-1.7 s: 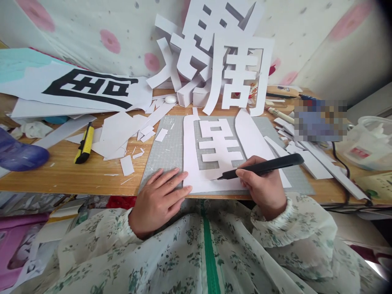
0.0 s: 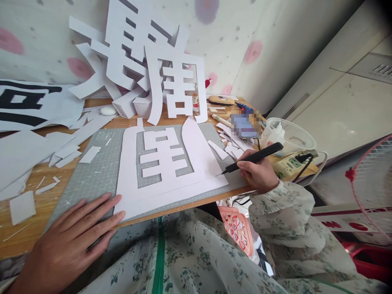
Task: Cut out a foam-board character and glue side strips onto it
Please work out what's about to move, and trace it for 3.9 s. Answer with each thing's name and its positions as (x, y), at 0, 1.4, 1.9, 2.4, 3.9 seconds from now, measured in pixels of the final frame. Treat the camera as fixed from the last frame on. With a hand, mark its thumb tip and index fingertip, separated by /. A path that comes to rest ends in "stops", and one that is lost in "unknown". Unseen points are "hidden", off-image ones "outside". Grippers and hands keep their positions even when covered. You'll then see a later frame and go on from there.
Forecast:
black utility knife: (252, 158) hidden (230, 188) (235, 203) (212, 205)
partly cut white foam-board character: (165, 166) (165, 166) (165, 166) (154, 175) (159, 169)
left hand: (104, 228)/(124, 217) (111, 229)/(124, 220) (110, 230)/(113, 220) (62, 242)/(63, 228) (67, 236)/(84, 216)

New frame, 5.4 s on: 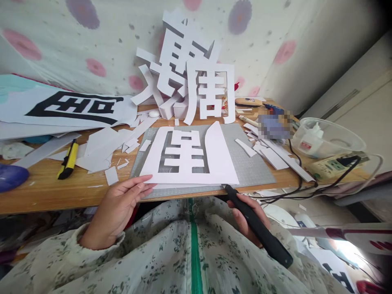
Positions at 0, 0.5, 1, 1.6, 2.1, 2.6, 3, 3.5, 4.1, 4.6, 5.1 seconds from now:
black utility knife: hidden (261, 228) (285, 224) (246, 197) (245, 194) (244, 190) (244, 186) (244, 193) (249, 197) (253, 194) (250, 209)
partly cut white foam-board character: (189, 155) (188, 156) (186, 156) (181, 160) (180, 161) (182, 157) (187, 164) (185, 163) (186, 165) (188, 173) (206, 167)
long white foam-board offcut strip: (187, 186) (189, 187) (190, 187) (183, 187) (185, 183) (187, 179) (95, 150) (92, 154) stops
left hand: (149, 182)/(150, 179) (150, 182)/(150, 178) (146, 185)/(144, 181) (131, 176)/(127, 173) (134, 187)/(135, 186) (138, 199)/(137, 175) (91, 172)/(81, 158) (164, 191)/(165, 175) (165, 196)/(163, 188) (150, 199)/(157, 194) (165, 162)/(167, 157)

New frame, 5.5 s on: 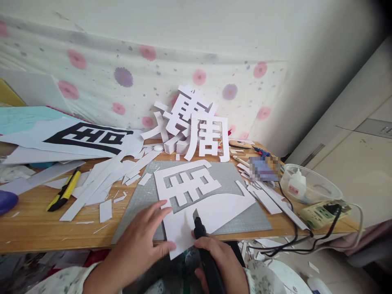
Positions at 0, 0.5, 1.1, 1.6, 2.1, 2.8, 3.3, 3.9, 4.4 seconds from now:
black utility knife: (207, 257) (250, 226) (257, 232) (277, 213) (196, 187) (192, 191) (194, 192) (198, 192) (200, 192)
partly cut white foam-board character: (195, 198) (193, 195) (196, 191) stops
left hand: (168, 235)/(171, 209) (163, 238)/(176, 226) (160, 228)/(169, 219) (157, 232)/(164, 225) (166, 240)/(165, 225) (162, 234)/(164, 225) (159, 230)/(166, 222) stops
right hand: (202, 270)/(195, 248) (237, 216)/(241, 204) (244, 220)/(246, 207) (255, 202)/(251, 194) (178, 190)/(183, 195) (171, 198)/(175, 200) (171, 200)/(175, 201) (176, 199)/(180, 201) (178, 200)/(182, 201)

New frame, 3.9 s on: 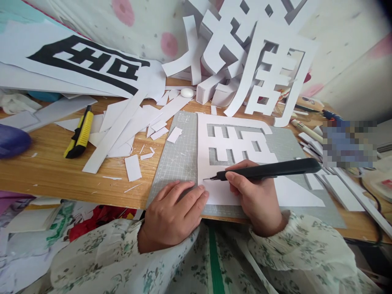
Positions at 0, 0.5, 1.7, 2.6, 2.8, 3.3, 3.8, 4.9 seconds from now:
black utility knife: (266, 170) (269, 171) (289, 171) (304, 173) (311, 175) (321, 175) (327, 176) (350, 184)
right hand: (224, 172)/(227, 173) (227, 173)/(230, 174) (247, 173)/(249, 173) (264, 174)/(265, 174) (269, 174)/(270, 174) (277, 175)/(278, 175) (285, 175)/(287, 175) (303, 178)/(302, 179)

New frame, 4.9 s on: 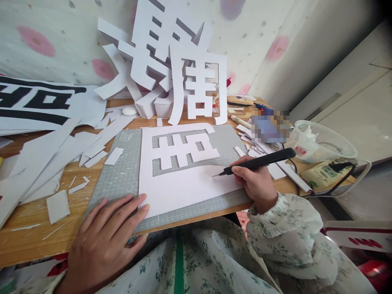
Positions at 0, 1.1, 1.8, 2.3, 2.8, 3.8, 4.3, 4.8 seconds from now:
black utility knife: (258, 163) (278, 173) (269, 173) (269, 173) (274, 174) (267, 169) (270, 170) (274, 171)
left hand: (141, 222)/(148, 208) (141, 224)/(148, 208) (208, 214)/(215, 187) (206, 211)/(215, 188) stops
right hand: (231, 167)/(233, 168) (246, 171)/(250, 176) (231, 168)/(235, 176) (230, 169)/(234, 177) (235, 171)/(239, 178) (230, 170)/(234, 175) (234, 170)/(239, 177) (237, 171)/(241, 178)

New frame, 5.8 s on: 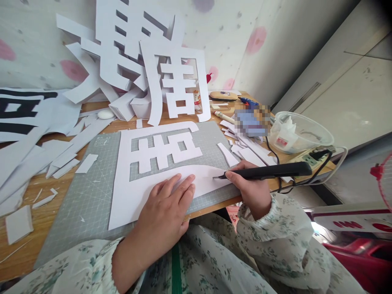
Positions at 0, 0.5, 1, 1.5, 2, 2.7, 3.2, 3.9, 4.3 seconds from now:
black utility knife: (266, 171) (272, 178) (284, 183) (297, 178) (244, 167) (244, 169) (250, 170) (269, 176) (283, 181)
right hand: (226, 171)/(230, 178) (231, 174)/(236, 182) (238, 176)/(244, 185) (250, 170)/(254, 178) (208, 167)/(214, 175) (207, 170)/(213, 176) (213, 170)/(219, 177) (229, 173)/(233, 181) (239, 175)/(244, 183)

